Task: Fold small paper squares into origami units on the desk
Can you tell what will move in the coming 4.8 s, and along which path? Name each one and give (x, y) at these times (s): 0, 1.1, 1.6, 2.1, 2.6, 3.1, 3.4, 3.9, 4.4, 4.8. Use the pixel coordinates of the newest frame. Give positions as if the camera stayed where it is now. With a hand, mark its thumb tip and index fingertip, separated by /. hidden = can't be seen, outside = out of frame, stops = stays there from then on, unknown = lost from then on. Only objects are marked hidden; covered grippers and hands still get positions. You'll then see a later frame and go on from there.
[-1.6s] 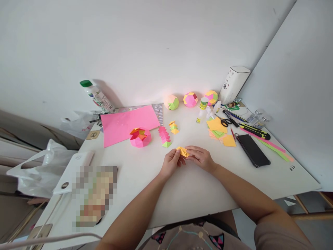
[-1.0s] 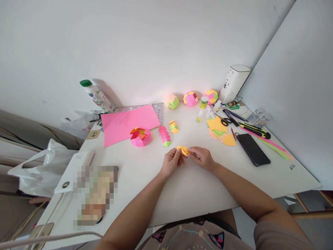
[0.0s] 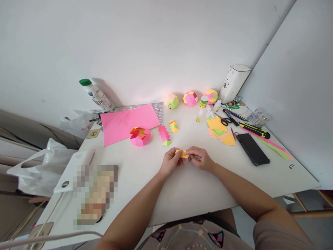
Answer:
left hand: (182, 149)/(183, 155) (184, 151)/(187, 152) (186, 154)/(189, 154) (187, 154)/(187, 156) (188, 156)/(187, 159) (188, 155)/(185, 159) (186, 153)/(183, 158) (182, 150)/(185, 155) (184, 151)/(186, 149) (185, 154)/(186, 149)

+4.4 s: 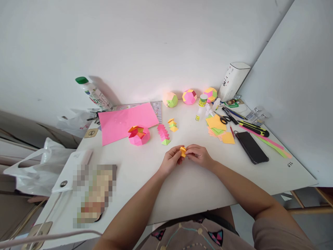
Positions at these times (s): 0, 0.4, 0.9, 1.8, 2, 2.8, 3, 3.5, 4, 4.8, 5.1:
left hand: (183, 150)/(185, 148) (184, 152)/(185, 147) (185, 153)/(187, 148) (185, 156)/(186, 145) (185, 157)/(186, 146) (183, 152)/(183, 144) (185, 154)/(184, 145) (184, 150)/(183, 152) (184, 150)/(187, 150) (185, 151)/(184, 145) (185, 153)/(185, 147)

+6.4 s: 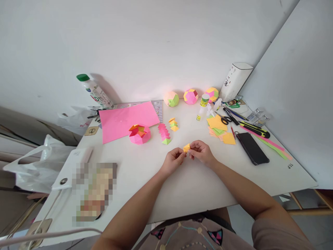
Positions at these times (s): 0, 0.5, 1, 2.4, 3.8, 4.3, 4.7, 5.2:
left hand: (186, 152)/(184, 157) (186, 152)/(183, 157) (186, 155)/(183, 159) (184, 157)/(184, 158) (185, 150)/(183, 153) (182, 148)/(182, 151) (181, 147)/(180, 150) (182, 147)/(180, 148)
right hand: (189, 151)/(191, 148) (187, 153)/(187, 150) (189, 156)/(188, 156) (192, 151)/(185, 151) (189, 152)/(189, 153) stops

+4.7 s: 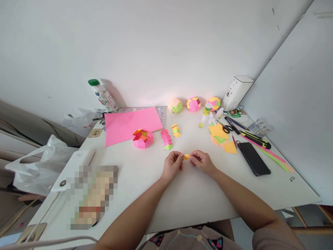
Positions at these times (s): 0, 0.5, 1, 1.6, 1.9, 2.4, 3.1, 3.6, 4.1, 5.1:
folded yellow origami unit: (187, 156) (187, 156) (187, 156) (188, 150) (184, 144) (177, 136) stops
yellow paper square: hidden hidden hidden hidden hidden hidden (217, 130) (216, 130) (189, 151) (187, 154)
left hand: (183, 154)/(181, 157) (184, 154)/(182, 154) (184, 155)/(181, 158) (192, 165)/(189, 173) (193, 167)/(192, 173) unknown
right hand: (191, 157)/(191, 159) (191, 157)/(191, 159) (191, 156)/(191, 158) (193, 151)/(192, 152) (189, 143)/(187, 143) (183, 136)/(181, 136) (212, 136)/(214, 131) (213, 135)/(211, 134) (192, 153)/(191, 153) (192, 154)/(192, 156)

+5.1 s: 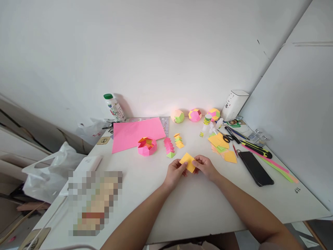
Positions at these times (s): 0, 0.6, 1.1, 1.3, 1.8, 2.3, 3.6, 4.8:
right hand: (193, 161)/(193, 164) (194, 164)/(191, 159) (191, 169)/(188, 166) (192, 166)/(190, 166) (192, 163)/(192, 161) stops

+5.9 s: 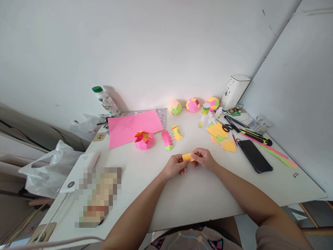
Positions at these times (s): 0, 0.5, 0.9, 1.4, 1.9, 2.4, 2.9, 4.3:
yellow paper square: (188, 158) (188, 157) (189, 156) (185, 153) (188, 155) (191, 150) (192, 154) (190, 154)
left hand: (190, 160)/(187, 163) (190, 159)/(187, 164) (191, 160)/(188, 164) (188, 156)/(184, 161) (191, 160)/(187, 163) (186, 154)/(184, 158) (187, 154)/(186, 155) (189, 156)/(186, 154)
right hand: (191, 155)/(191, 157) (192, 155)/(192, 156) (191, 161)/(189, 153) (195, 153)/(193, 147) (191, 159)/(188, 152) (193, 154)/(192, 149) (191, 156)/(190, 156) (191, 157)/(189, 153)

